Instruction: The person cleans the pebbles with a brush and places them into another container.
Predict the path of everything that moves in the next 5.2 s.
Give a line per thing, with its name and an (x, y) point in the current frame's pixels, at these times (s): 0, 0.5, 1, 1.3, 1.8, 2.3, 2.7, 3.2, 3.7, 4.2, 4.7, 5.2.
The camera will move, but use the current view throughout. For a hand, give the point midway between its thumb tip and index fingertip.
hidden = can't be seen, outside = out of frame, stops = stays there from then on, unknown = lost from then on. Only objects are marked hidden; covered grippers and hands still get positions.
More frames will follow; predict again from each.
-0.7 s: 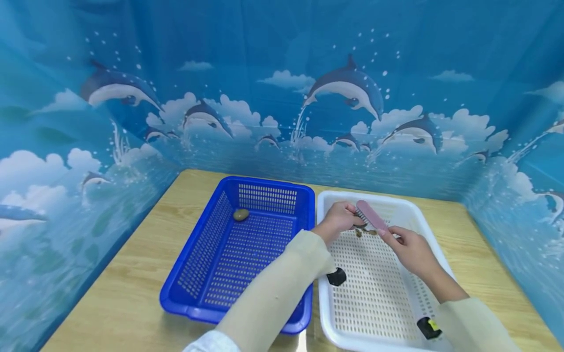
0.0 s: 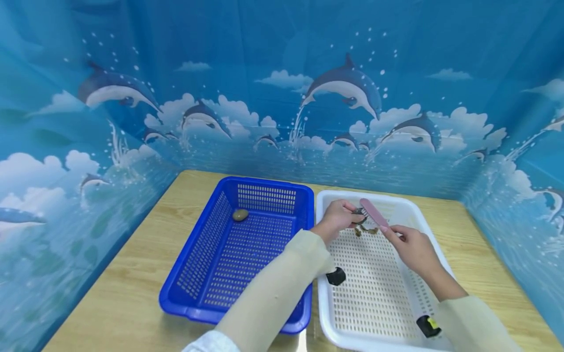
dark gray pebble: (360, 215) (359, 215) (360, 216) (360, 219) (361, 216) (358, 214) (360, 215) (359, 217) (356, 213) (353, 208) (359, 205) (360, 200)
left hand: (362, 215) (359, 214) (362, 215) (362, 217) (362, 216) (360, 214) (362, 213) (361, 215) (358, 212) (354, 205) (358, 202) (360, 196)

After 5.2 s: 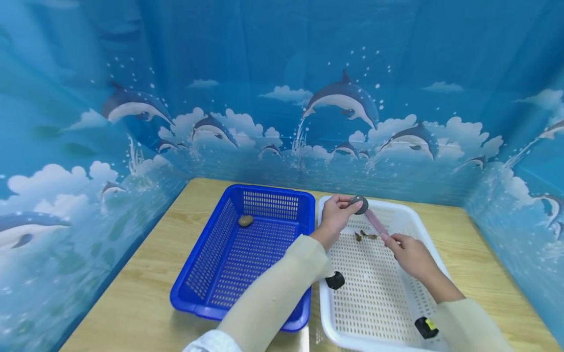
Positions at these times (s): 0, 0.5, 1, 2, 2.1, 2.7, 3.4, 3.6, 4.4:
dark gray pebble: (359, 205) (348, 201) (312, 188) (270, 205) (268, 210) (264, 219) stops
pink brush: (380, 228) (382, 224) (384, 225) (393, 227) (392, 229) (389, 250) (378, 271) stops
left hand: (358, 201) (347, 196) (310, 183) (268, 203) (266, 207) (263, 217) stops
right hand: (383, 239) (384, 236) (385, 231) (390, 237) (391, 238) (388, 251) (378, 274) stops

